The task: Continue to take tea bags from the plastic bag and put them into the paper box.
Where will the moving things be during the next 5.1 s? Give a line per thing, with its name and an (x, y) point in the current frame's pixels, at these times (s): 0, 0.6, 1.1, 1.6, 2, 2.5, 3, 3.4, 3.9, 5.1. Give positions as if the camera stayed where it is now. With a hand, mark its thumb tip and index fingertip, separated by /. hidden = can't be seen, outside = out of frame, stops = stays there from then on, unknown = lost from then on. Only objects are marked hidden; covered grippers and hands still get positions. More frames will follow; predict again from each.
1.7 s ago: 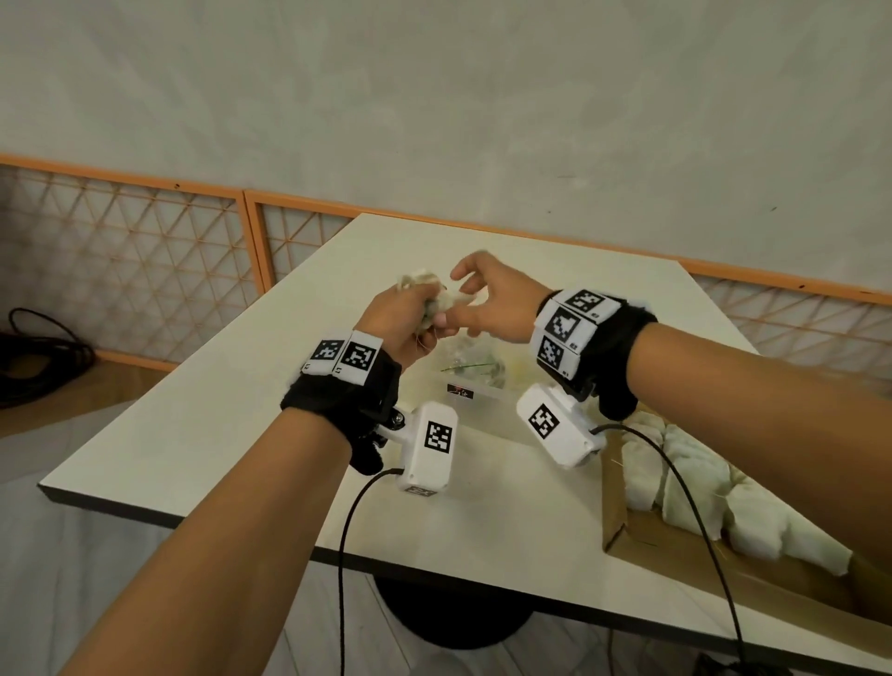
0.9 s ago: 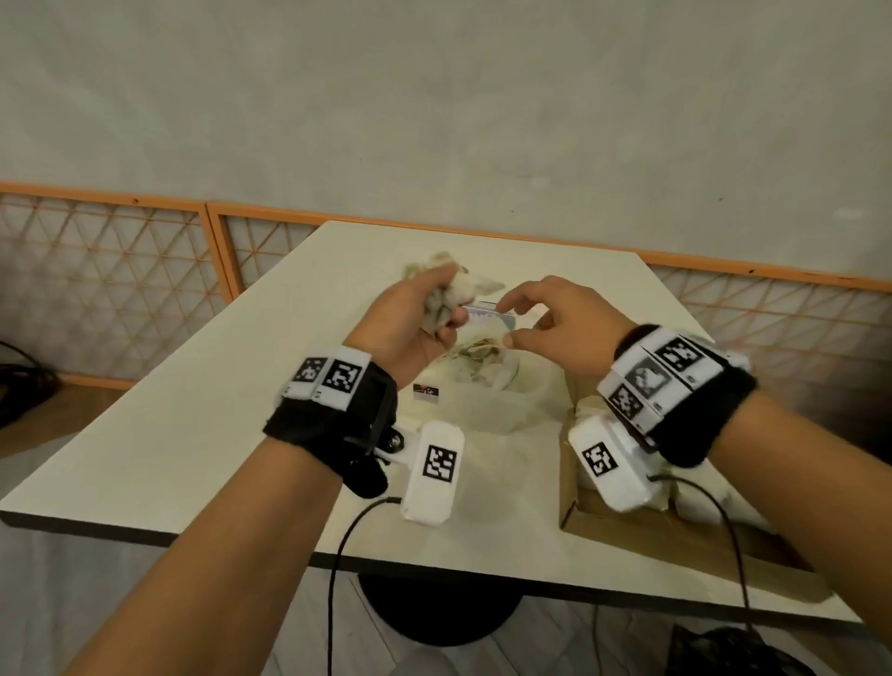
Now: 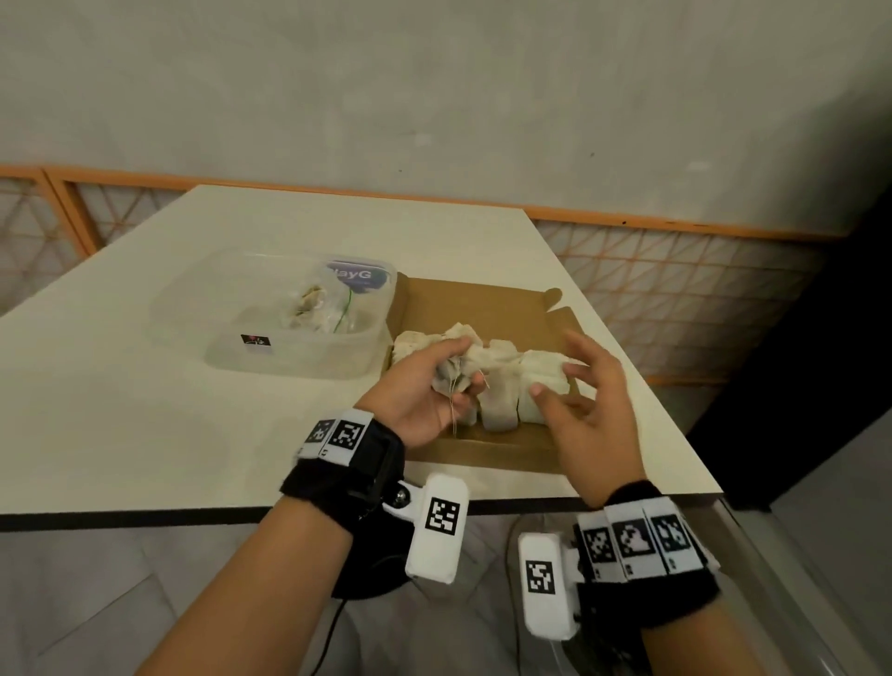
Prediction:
bunch of white tea bags: (456, 365) (468, 371) (456, 374) (438, 349) (429, 348) (445, 357) (460, 361) (434, 364) (456, 375) (435, 341)
white tea bag: hidden (515, 375) (510, 353) (516, 377) (500, 410) stops
left hand: (477, 340)/(480, 344) (501, 349)/(496, 360) (483, 351)/(479, 361) (445, 309)/(465, 336) (432, 309)/(453, 332) (458, 332)/(466, 351) (480, 353)/(478, 371) (448, 323)/(465, 353) (473, 344)/(483, 360) (436, 340)/(449, 342)
right hand: (531, 383)/(558, 331) (516, 361)/(523, 362) (529, 361)/(530, 319) (511, 347)/(509, 344) (500, 393)/(489, 386) (531, 405)/(528, 411) (521, 407)/(518, 405) (513, 387)/(513, 375) (484, 360)/(486, 362) (504, 356)/(511, 355)

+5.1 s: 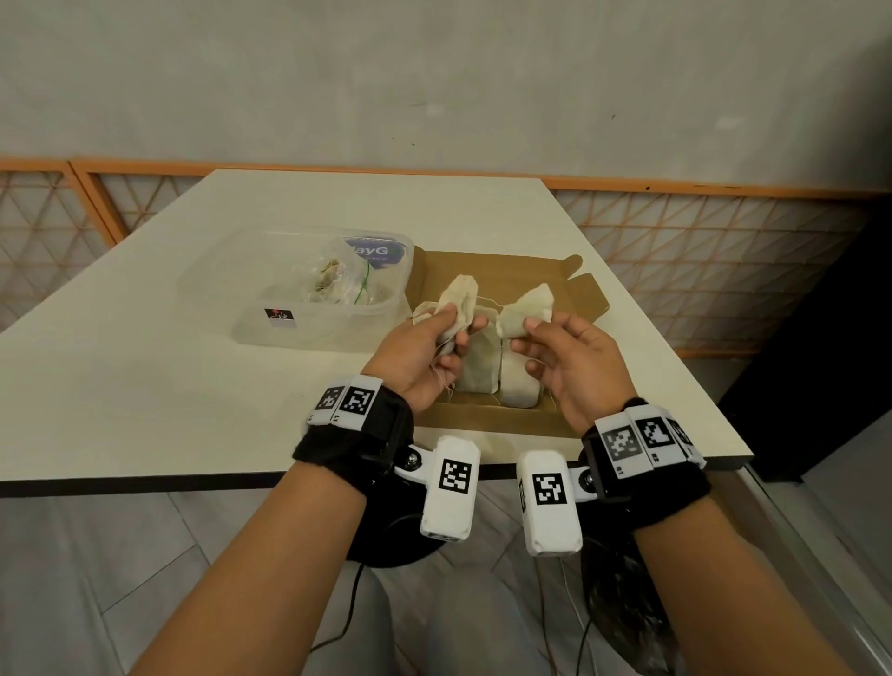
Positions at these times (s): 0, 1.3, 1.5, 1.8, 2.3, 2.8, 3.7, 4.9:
bunch of white tea bags: (454, 309) (410, 301) (411, 303) (420, 305) (457, 313) (443, 293) (463, 314) hidden
white tea bag: (525, 311) (504, 349) (481, 379) stops
white tea bag: hidden hidden hidden hidden hidden (511, 291) (496, 296) (534, 307)
left hand: (455, 308)/(469, 309) (426, 292)/(425, 299) (425, 294)/(425, 302) (426, 302)/(437, 305) (455, 300)/(466, 309) (444, 287)/(449, 300) (505, 306)/(500, 323) (532, 316)/(522, 310)
right hand: (525, 321)/(531, 318) (486, 338)/(487, 334) (471, 365)/(468, 359) (472, 350)/(472, 343) (472, 290)/(476, 301) (513, 284)/(519, 287) (500, 297)/(500, 300) (533, 288)/(527, 278)

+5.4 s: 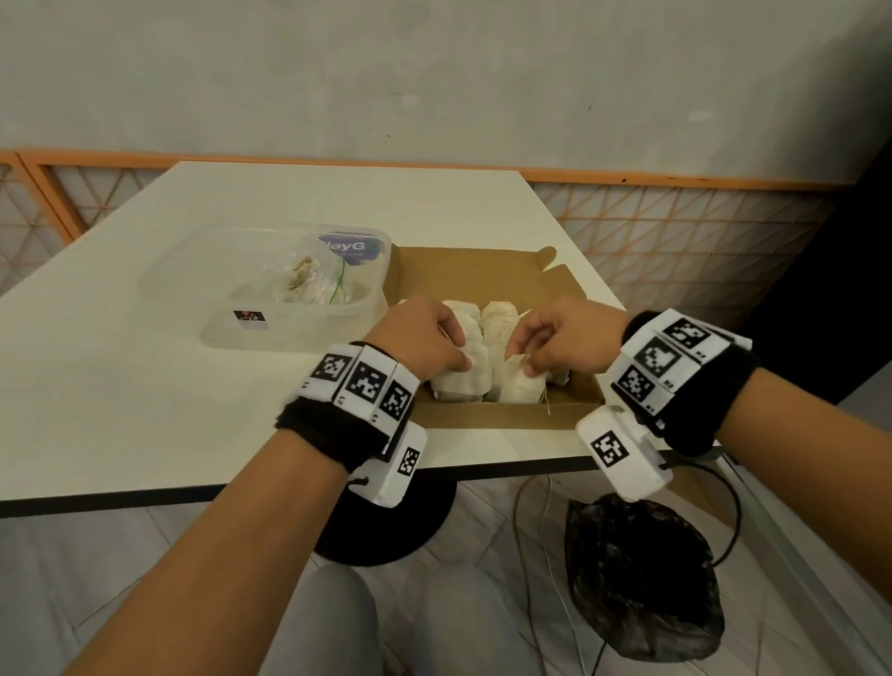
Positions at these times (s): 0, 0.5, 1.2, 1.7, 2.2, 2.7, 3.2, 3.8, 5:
clear plastic zip bag: (314, 277) (314, 277) (314, 277) (314, 277) (314, 277) (297, 284) (298, 290) (260, 279) (253, 269)
white tea bag: hidden hidden (470, 325) (417, 373) (407, 366) stops
left hand: (470, 360)/(462, 344) (442, 369)/(438, 354) (458, 314)/(453, 317) (388, 370)/(384, 330) (345, 304)/(343, 286) (240, 270)/(238, 251) (271, 290)/(270, 285) (236, 224)/(214, 260) (234, 284)/(240, 251)
right hand: (526, 374)/(508, 363) (540, 365)/(533, 359) (477, 322)/(481, 321) (431, 372)/(425, 364) (422, 290)/(422, 283) (288, 263)/(316, 268) (274, 261)/(308, 285) (279, 244)/(272, 240) (249, 262)/(245, 232)

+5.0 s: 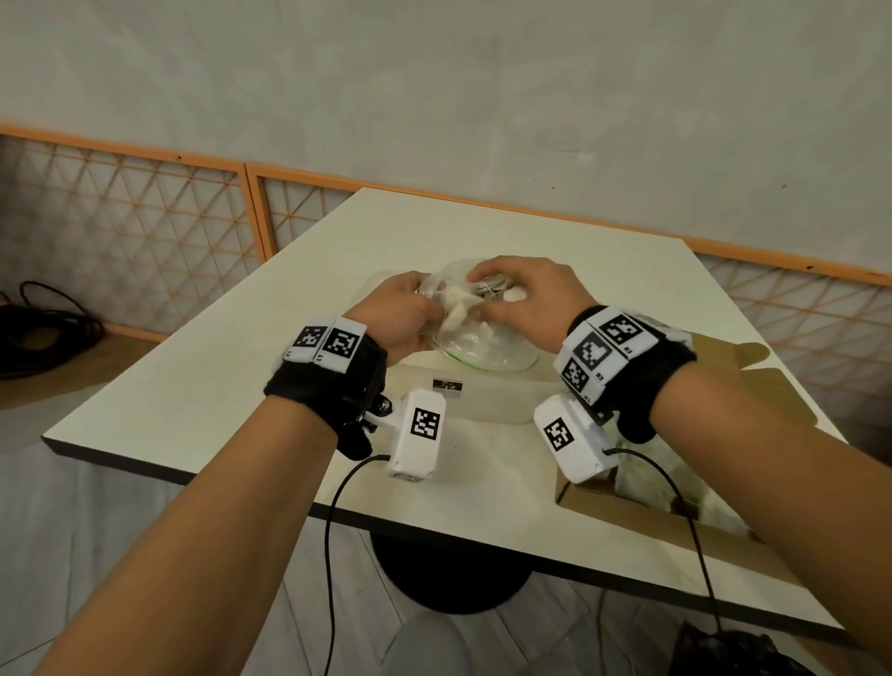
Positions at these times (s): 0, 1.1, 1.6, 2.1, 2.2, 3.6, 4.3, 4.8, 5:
clear plastic zip bag: (477, 321) (469, 336) (482, 347) stops
bunch of white tea bags with strings: (463, 300) (548, 262) (644, 304) (740, 353) (712, 375) (608, 409) stops
left hand: (439, 324)/(451, 295) (424, 313)/(426, 294) (446, 267)/(431, 235) (693, 309)/(737, 348) (692, 328)/(755, 360) (620, 367)/(627, 373) stops
right hand: (468, 310)/(467, 281) (556, 250)/(556, 233) (641, 292)/(645, 273) (738, 345)/(735, 310) (704, 371)/(695, 320) (749, 533)/(699, 526) (711, 490)/(667, 481) (734, 508)/(689, 512) (748, 499)/(695, 488)

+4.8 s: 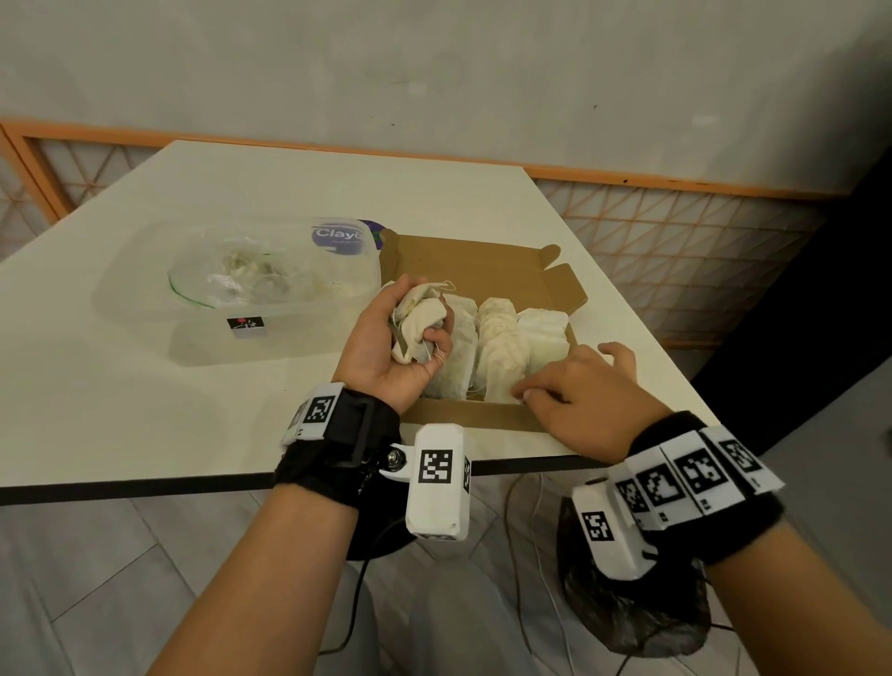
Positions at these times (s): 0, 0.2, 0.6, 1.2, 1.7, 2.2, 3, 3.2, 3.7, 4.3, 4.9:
bunch of white tea bags with strings: (418, 323) (421, 323) (434, 322) (427, 322) (436, 324) (383, 299) (418, 301) (403, 300) (352, 303) (320, 355) (324, 358)
white tea bag: hidden hidden hidden (488, 304) (483, 305) (495, 297) (482, 287) (478, 296) (480, 297) (437, 334) (402, 366)
left hand: (415, 277)/(431, 283) (416, 275)/(432, 283) (417, 279)/(448, 290) (438, 290)/(443, 284) (477, 310)/(471, 300) (392, 248)/(389, 248) (461, 316)/(452, 303) (445, 301)/(438, 301) (366, 260)/(367, 268) (328, 314)/(327, 324) (332, 316)/(330, 329)
right hand: (528, 379)/(502, 394) (535, 369)/(502, 372) (451, 330)/(464, 295) (500, 296)/(502, 276) (487, 308)/(481, 285) (495, 295)/(496, 285) (492, 254)/(487, 253) (472, 276)/(470, 265) (466, 291)/(453, 291) (444, 320)/(421, 314) (411, 357)/(414, 360)

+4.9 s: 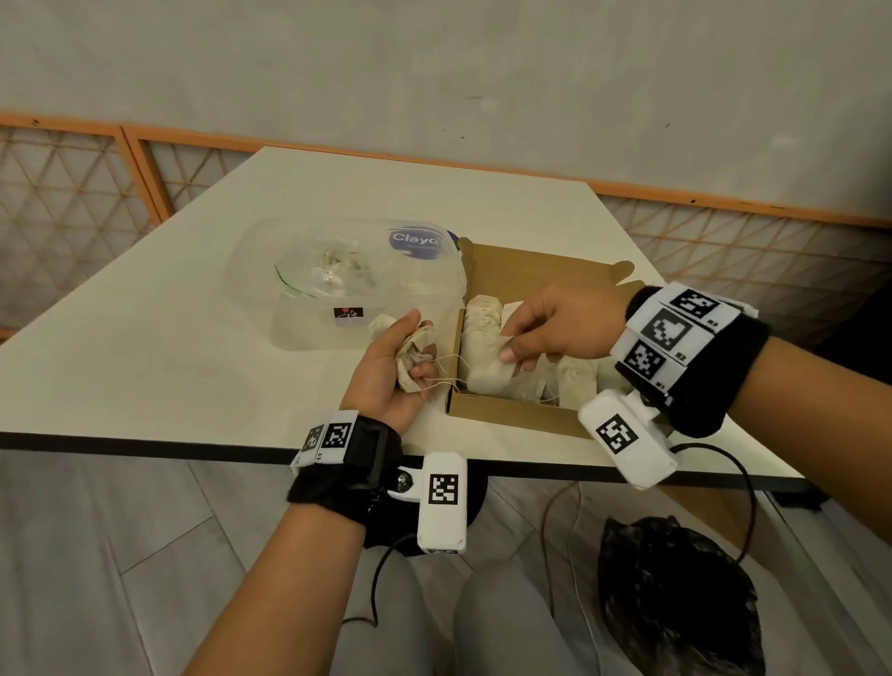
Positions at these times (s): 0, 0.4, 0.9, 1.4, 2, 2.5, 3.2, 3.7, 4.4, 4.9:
bunch of white tea bags with strings: (411, 353) (416, 354) (424, 353) (410, 352) (403, 352) (413, 359) (404, 359) (408, 364) (515, 311) (578, 332)
white tea bag: hidden hidden (445, 307) (483, 314) (486, 362) (479, 365) (488, 342) (476, 364) hidden hidden
left hand: (420, 314)/(420, 326) (405, 307)/(422, 322) (408, 295)/(445, 310) (392, 300)/(411, 321) (383, 302)/(404, 324) (386, 303)/(421, 319) (414, 313)/(414, 322) (410, 313)/(415, 322) (506, 263)/(536, 279) (571, 298)/(589, 306)
right hand: (496, 357)/(498, 361) (480, 339)/(483, 325) (442, 294)/(442, 293) (501, 303)/(494, 321) (487, 358)/(483, 351) (439, 330)/(446, 304) (494, 326)/(490, 324) (462, 364)/(465, 336) (601, 338)/(601, 330) (577, 360)/(579, 351)

